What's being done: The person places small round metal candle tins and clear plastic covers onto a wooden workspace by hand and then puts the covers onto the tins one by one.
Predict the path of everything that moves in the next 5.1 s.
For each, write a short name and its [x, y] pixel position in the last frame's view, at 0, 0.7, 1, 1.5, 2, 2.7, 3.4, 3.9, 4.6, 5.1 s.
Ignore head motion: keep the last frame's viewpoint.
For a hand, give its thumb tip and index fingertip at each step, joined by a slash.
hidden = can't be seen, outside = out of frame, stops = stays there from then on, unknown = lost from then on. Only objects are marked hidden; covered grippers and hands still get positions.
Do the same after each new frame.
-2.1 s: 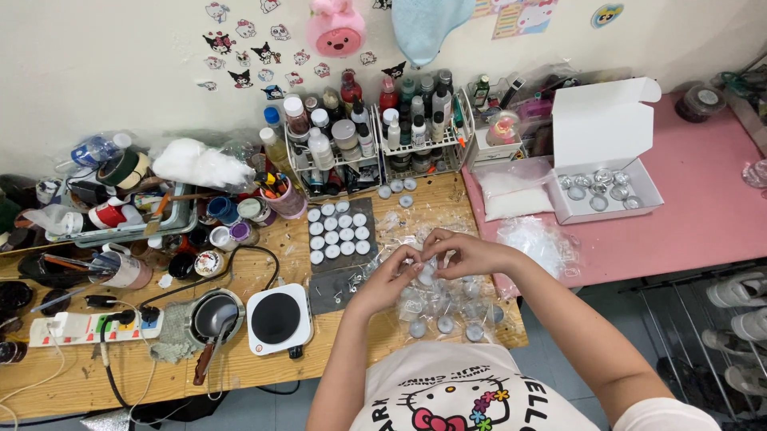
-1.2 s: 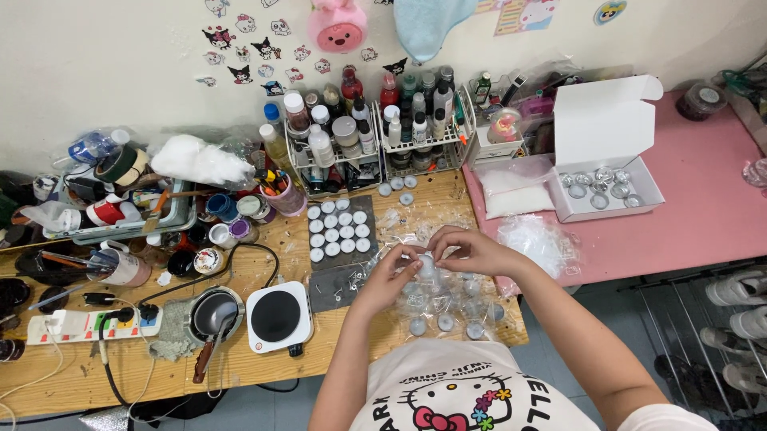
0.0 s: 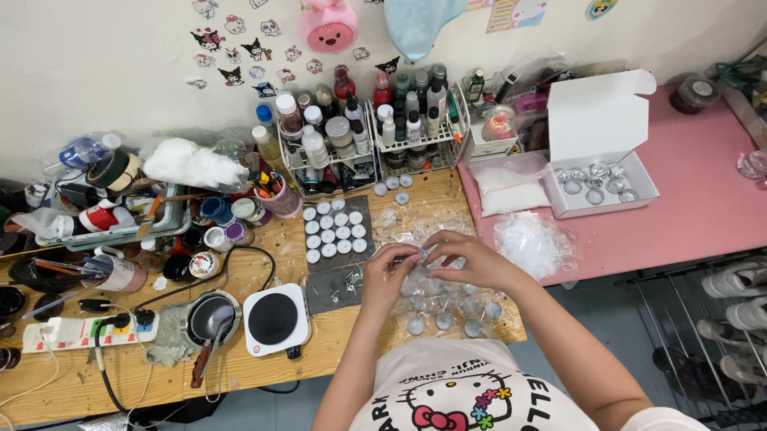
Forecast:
round metal candle tin: [421, 277] [426, 279] [428, 281] [428, 288] [429, 288] [429, 290] [435, 290] [433, 290] [435, 288] [442, 284]
small clear plastic cover: [421, 269] [425, 267] [427, 267] [428, 279] [429, 281] [430, 280] [434, 279] [432, 282] [434, 279] [439, 273]
left hand: [415, 259]/[416, 252] [414, 254]/[409, 245] [415, 254]/[410, 244] [432, 262]/[434, 250] [428, 263]/[426, 258] [426, 254]/[426, 247] [420, 250]/[417, 250] [431, 262]/[428, 256] [418, 247]/[415, 250] [356, 238]/[362, 239]
right hand: [433, 275]/[426, 262] [441, 253]/[444, 244] [448, 250]/[440, 245] [440, 266]/[433, 258] [436, 273]/[428, 265] [439, 265]/[434, 259] [437, 269]/[433, 261] [439, 268]/[434, 261] [435, 268]/[433, 264] [453, 258]/[450, 254]

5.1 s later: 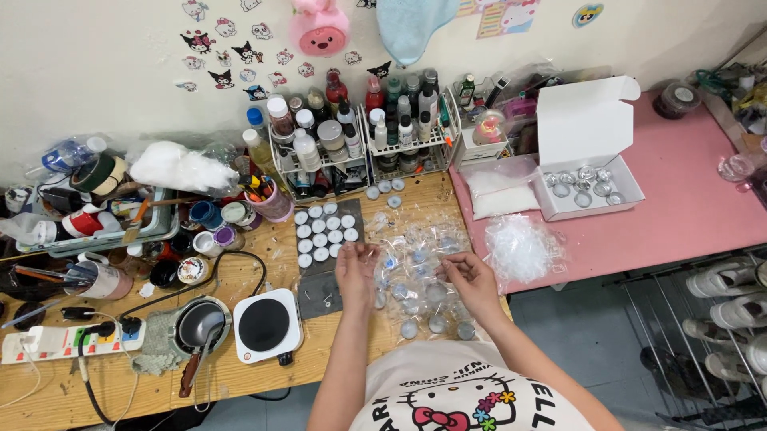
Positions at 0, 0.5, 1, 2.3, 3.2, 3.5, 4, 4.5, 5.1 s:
round metal candle tin: [436, 292] [431, 288] [432, 289] [415, 296] [381, 320] [381, 329] stops
small clear plastic cover: [433, 281] [430, 275] [431, 278] [415, 291] [381, 318] [381, 326] stops
left hand: [349, 246]/[355, 247] [414, 265]/[416, 258] [409, 264]/[416, 257] [408, 276]/[408, 272] [375, 324]/[373, 318] [376, 330]/[374, 326] [360, 307]/[351, 304] [364, 259]/[361, 260] [358, 253]/[355, 253]
right hand: [447, 266]/[444, 262] [449, 259]/[447, 252] [456, 258]/[447, 252] [430, 298]/[426, 285] [424, 315]/[419, 309] [426, 326]/[420, 319] [430, 322]/[425, 314] [440, 317]/[436, 311] [438, 291]/[435, 283]

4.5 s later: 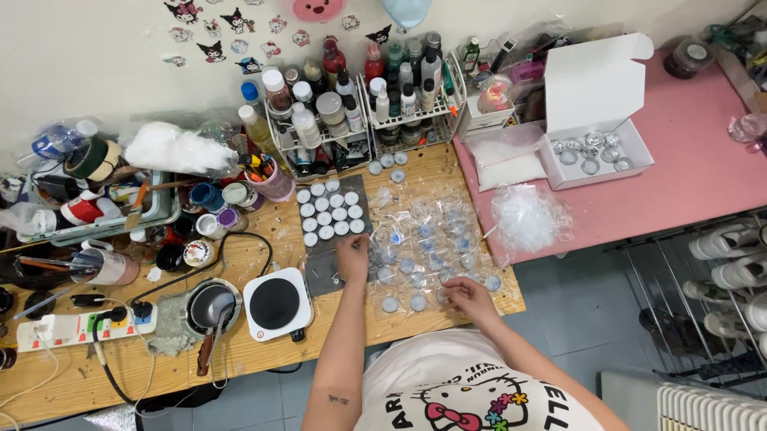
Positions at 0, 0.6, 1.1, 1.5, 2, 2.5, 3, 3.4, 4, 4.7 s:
left hand: [368, 236]/[365, 237] [362, 230]/[358, 231] [367, 291]/[368, 300] [431, 289]/[429, 293] [497, 237]/[491, 223] [509, 229]/[493, 204] [517, 231]/[510, 198] [507, 218]/[497, 213] [485, 211]/[478, 207] [507, 224]/[508, 217]
right hand: [448, 292]/[443, 286] [445, 266]/[442, 258] [511, 235]/[521, 222] [517, 228]/[522, 221] [530, 221]/[532, 216] [549, 220]/[548, 219] [558, 219]/[556, 209] [577, 226]/[579, 223] [604, 198]/[609, 195] [513, 238]/[529, 201]

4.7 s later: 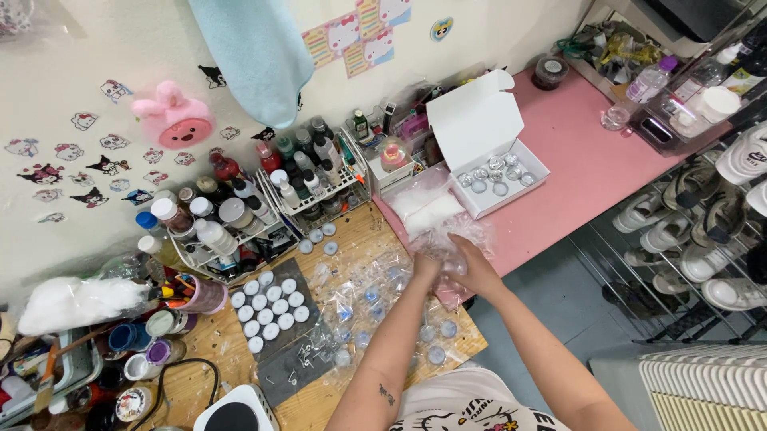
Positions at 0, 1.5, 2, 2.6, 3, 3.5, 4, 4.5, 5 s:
small clear plastic cover: hidden hidden hidden [406, 223] [370, 255] [385, 302] [363, 340] [357, 348] [352, 353]
left hand: [446, 255]/[445, 248] [438, 248]/[422, 242] [449, 261]/[434, 249] [407, 221]/[413, 219] [370, 264]/[379, 255] [373, 325]/[376, 312] [366, 355]/[345, 333] [360, 369]/[359, 360] [343, 351]/[346, 350]
right hand: [447, 273]/[449, 235] [469, 250]/[464, 237] [455, 286]/[452, 262] [448, 278]/[450, 249] [446, 266]/[457, 245] [408, 295]/[401, 289] [386, 341]/[378, 327] [368, 342]/[368, 336] [359, 344]/[360, 345]

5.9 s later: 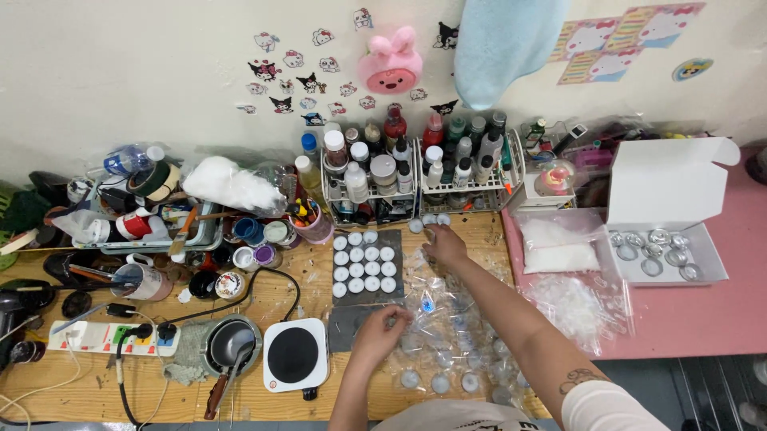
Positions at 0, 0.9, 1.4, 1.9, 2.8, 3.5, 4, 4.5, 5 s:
small clear plastic cover: [411, 323] [417, 304] [439, 323] [448, 334] [463, 345] [457, 349] [461, 328] [461, 327] [462, 354]
round metal candle tin: [416, 225] [440, 251] [447, 313] [452, 321] [467, 339] [457, 362] [460, 343] [462, 343] [463, 366]
left hand: [406, 317]/[411, 318] [413, 306]/[412, 303] [441, 320]/[433, 309] [443, 330]/[436, 322] [457, 342]/[455, 335] [456, 339]/[456, 330] [455, 328]/[442, 301] [447, 321]/[440, 308] [467, 337]/[468, 325]
right hand: [423, 248]/[427, 226] [436, 265]/[443, 243] [460, 327]/[438, 302] [460, 337]/[445, 305] [475, 349]/[461, 324] [471, 347]/[466, 334] [482, 317]/[474, 308] [482, 316]/[475, 307] [471, 337]/[464, 324]

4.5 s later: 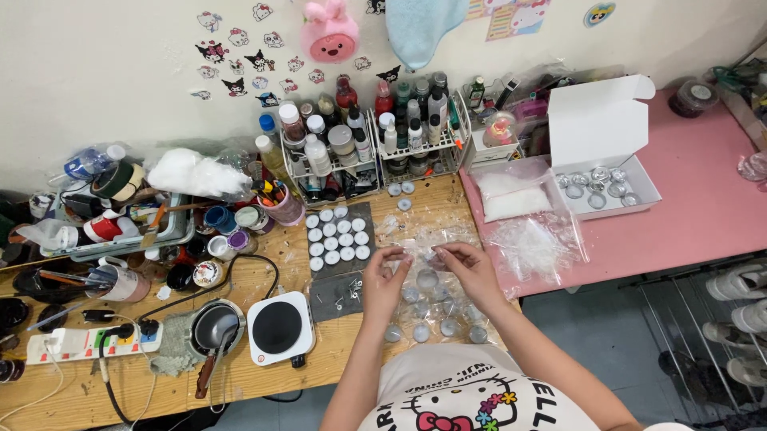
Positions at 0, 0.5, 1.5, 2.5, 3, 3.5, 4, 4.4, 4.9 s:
small clear plastic cover: [425, 266] [427, 288] [428, 287] [432, 285] [432, 284] [435, 277] [428, 280] stops
round metal candle tin: [427, 279] [429, 296] [431, 296] [436, 294] [434, 298] [437, 290] [428, 294] [431, 294] [426, 285]
left hand: [410, 261]/[403, 250] [428, 268]/[428, 257] [430, 269]/[425, 258] [426, 258]/[424, 258] [386, 242]/[391, 243] [339, 254]/[342, 261] [410, 266]/[413, 256] [401, 270]/[411, 265] [416, 268]/[413, 263]
right hand: [444, 254]/[437, 248] [436, 274]/[428, 263] [433, 273]/[427, 265] [436, 274]/[429, 266] [445, 270]/[442, 266] [451, 259]/[447, 251] [445, 260]/[437, 251] [450, 259]/[440, 256] [441, 264]/[439, 256]

